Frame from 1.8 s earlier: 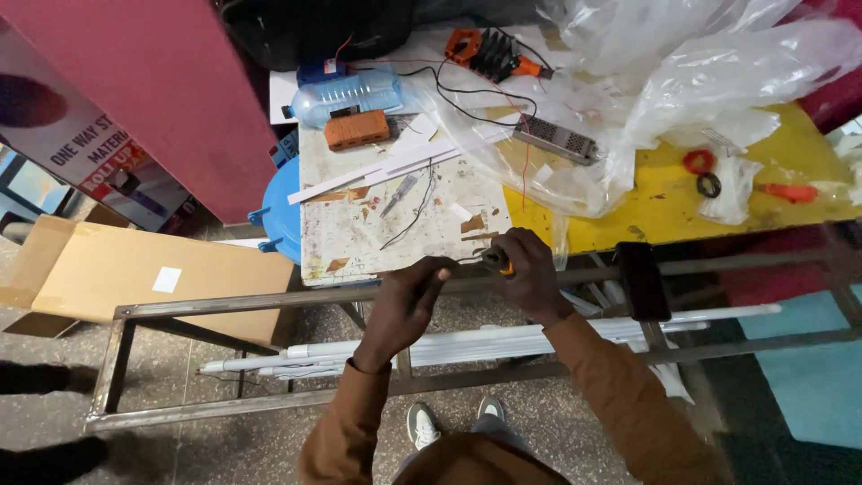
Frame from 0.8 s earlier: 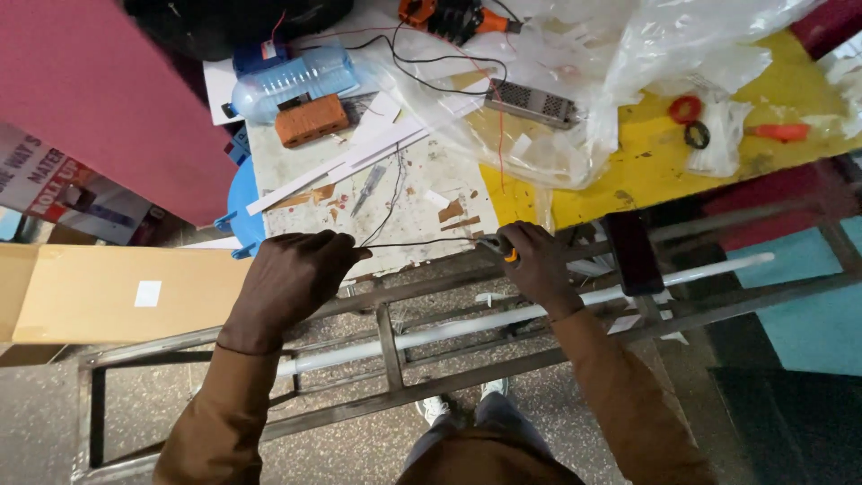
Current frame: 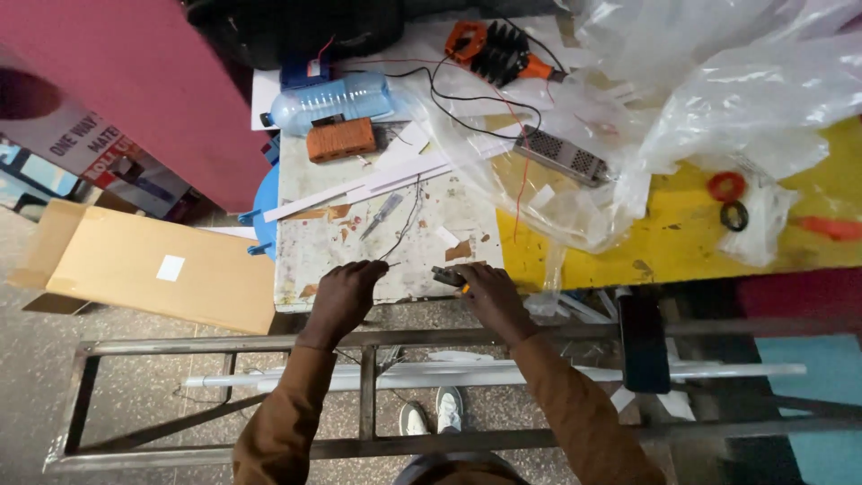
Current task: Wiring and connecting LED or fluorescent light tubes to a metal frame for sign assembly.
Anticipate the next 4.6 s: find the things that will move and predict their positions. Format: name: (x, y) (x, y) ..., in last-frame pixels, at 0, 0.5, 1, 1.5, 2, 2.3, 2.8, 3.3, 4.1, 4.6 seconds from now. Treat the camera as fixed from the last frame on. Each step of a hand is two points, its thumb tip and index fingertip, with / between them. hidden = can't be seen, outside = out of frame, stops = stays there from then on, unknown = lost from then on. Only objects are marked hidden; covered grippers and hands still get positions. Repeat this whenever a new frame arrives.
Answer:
pliers with orange and black handles: (454, 280) (440, 265) (447, 264) (457, 267) stops
black smartphone: (644, 342) (644, 342) (644, 342) (630, 331) (525, 247) stops
clear-handled tester screwdriver: (382, 214) (382, 214) (382, 214) (382, 214) (382, 214) (382, 214) (382, 214) (377, 232) (281, 286) (267, 356)
long thin black wire: (392, 265) (389, 271) (419, 268) (417, 274) (414, 281) (394, 285) (357, 292) (314, 300) (36, 267) outside
left hand: (374, 274)/(386, 273) (382, 280)/(385, 278) (410, 278)/(415, 273) (456, 279)/(459, 274) (405, 290)/(411, 284) (347, 281)/(355, 277) (374, 306)/(376, 304) (306, 303)/(314, 302) (40, 277)/(63, 271) outside
right hand: (465, 295)/(454, 271) (437, 284)/(446, 256) (456, 280)/(460, 247) (608, 322)/(639, 300) (511, 263)/(497, 236) (434, 263)/(425, 252) (382, 247)/(378, 216) (372, 218)/(389, 215) (256, 297)/(269, 280) (239, 334)/(249, 324)

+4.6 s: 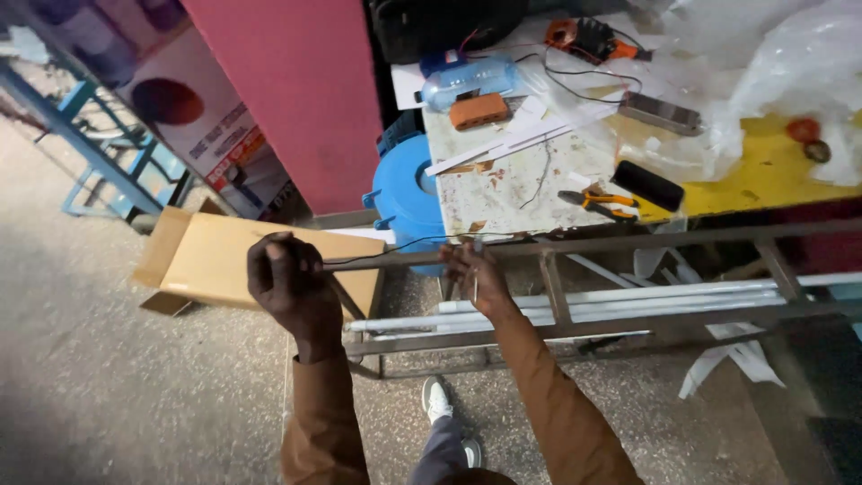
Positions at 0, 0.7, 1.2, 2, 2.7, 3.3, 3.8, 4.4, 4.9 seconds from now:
clear-handled tester screwdriver: (477, 263) (435, 242) (377, 248) (413, 288) (368, 283) (507, 220) (592, 202) (592, 217) (574, 216)
long thin black wire: (391, 248) (297, 303) (189, 258) (280, 280) (279, 245) (441, 192) (492, 172) (501, 219) (506, 210)
left hand: (269, 243)/(286, 237) (210, 273)/(220, 268) (76, 259)/(72, 248) (276, 288)/(281, 287) (338, 282)/(346, 277) (406, 181)/(388, 186) (465, 189)/(475, 180) (491, 213)/(482, 216) (491, 208)/(485, 212)
right hand: (461, 241)/(460, 237) (414, 238)/(420, 233) (359, 247)/(361, 237) (401, 279)/(399, 279) (342, 278)/(346, 269) (496, 200)/(491, 201) (582, 192)/(582, 184) (580, 204)/(577, 201) (595, 223)/(605, 208)

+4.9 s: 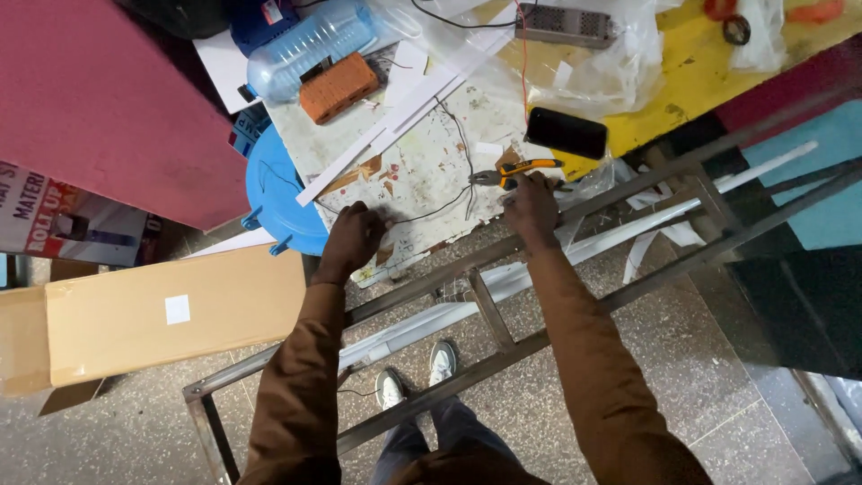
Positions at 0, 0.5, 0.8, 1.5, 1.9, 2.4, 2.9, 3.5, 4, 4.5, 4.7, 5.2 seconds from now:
pliers with orange and black handles: (512, 174) (457, 178) (443, 194) (464, 183) stops
clear-handled tester screwdriver: (481, 212) (464, 210) (443, 225) (386, 269) (345, 300) (338, 354) (293, 385) (325, 412) (317, 391) (344, 377) (345, 374) (402, 401)
long thin black wire: (401, 222) (404, 220) (394, 221) (358, 252) (196, 321) (289, 360) (108, 392) (212, 396) (277, 399) (299, 394) (289, 389) (302, 394)
left hand: (382, 228)/(378, 232) (391, 227)/(379, 231) (391, 225)/(378, 228) (337, 255)/(331, 262) (294, 331)/(291, 297) (285, 363)/(291, 359) (44, 443)/(46, 439) (240, 429)/(249, 426) (266, 408)/(262, 388) (332, 408)/(335, 387) (332, 372)/(341, 361) (341, 374)/(347, 367)
right hand: (508, 200)/(516, 179) (450, 205)/(459, 196) (444, 219)/(445, 210) (406, 206)/(415, 189) (308, 302)/(309, 308) (298, 362)/(294, 351) (262, 397)/(261, 381) (292, 419)/(289, 407) (311, 394)/(306, 387) (337, 381)/(331, 377) (339, 378)/(330, 373) (388, 410)/(380, 375)

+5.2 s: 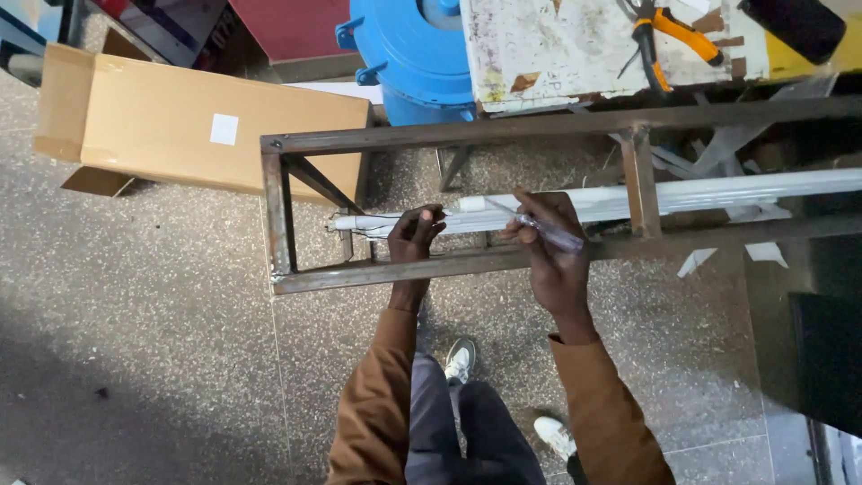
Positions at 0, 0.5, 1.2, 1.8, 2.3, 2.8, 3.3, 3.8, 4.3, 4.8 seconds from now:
clear-handled tester screwdriver: (541, 228) (508, 296) (504, 218) (492, 255) (482, 251) (461, 260) (463, 256) (459, 260) stops
right hand: (525, 228)/(517, 193) (493, 306)/(494, 293) (498, 223)/(505, 217) (486, 256)/(486, 242) (475, 249)/(491, 233) (461, 258)/(467, 268) (465, 263)/(471, 265) (467, 267)/(463, 266) stops

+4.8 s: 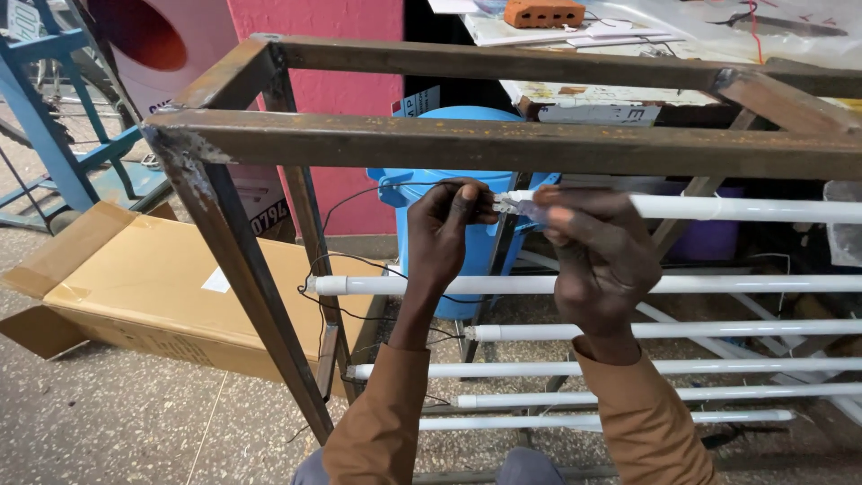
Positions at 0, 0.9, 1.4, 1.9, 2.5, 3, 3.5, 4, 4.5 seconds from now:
clear-handled tester screwdriver: (529, 209) (526, 212) (518, 223) (536, 234) (523, 224) (515, 214) (520, 219) (519, 212) hidden
long thin black wire: (370, 190) (361, 208) (365, 223) (364, 222) (368, 227) (369, 224) (371, 234) (373, 229) (377, 229)
left hand: (470, 185)/(487, 190) (475, 192)/(492, 189) (477, 195)/(491, 191) (477, 196)/(492, 193) (478, 197)/(493, 193) (479, 194)/(494, 192) (483, 197)/(498, 192) (477, 195)/(490, 181) (489, 186)/(502, 189)
right hand: (543, 227)/(542, 216) (553, 230)/(542, 211) (530, 248)/(521, 239) (532, 245)/(513, 243) (527, 242)/(517, 225) (537, 239)/(512, 224) (528, 242)/(530, 210) (526, 233)/(525, 202) (527, 245)/(490, 246)

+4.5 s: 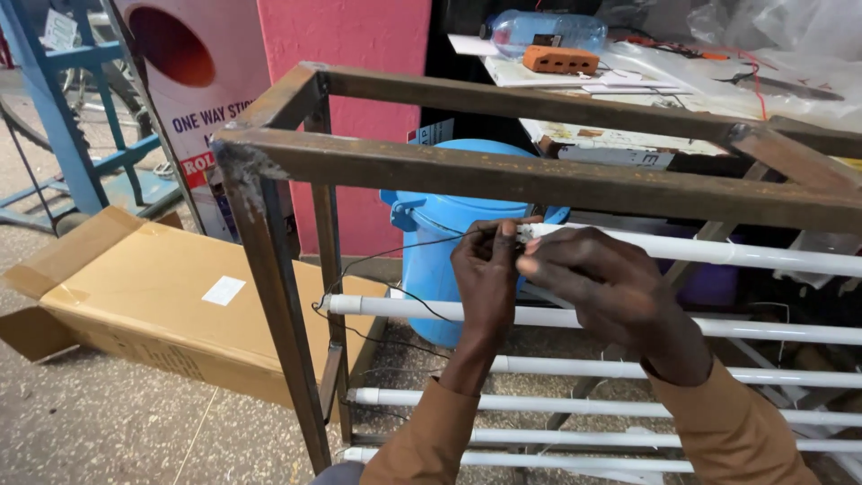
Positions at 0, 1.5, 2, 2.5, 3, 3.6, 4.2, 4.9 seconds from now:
clear-handled tester screwdriver: hidden (542, 249) (552, 246) hidden hidden (573, 275) (622, 286) (578, 303)
long thin black wire: (397, 249) (405, 270) (408, 268) (414, 269) (409, 268) (399, 268) (444, 262) (444, 262)
left hand: (509, 217)/(521, 221) (514, 232)/(522, 225) (512, 234)/(522, 225) (515, 233)/(526, 226) (516, 227)/(529, 219) (516, 226)/(526, 220) (477, 340)/(497, 340) (496, 315)/(515, 314)
right hand: (552, 275)/(517, 273) (534, 264)/(539, 231) (559, 266)/(560, 235) (571, 287)/(541, 274) (569, 304)/(525, 280) (553, 277)/(570, 289) (604, 293)/(621, 277) (532, 305)/(527, 298)

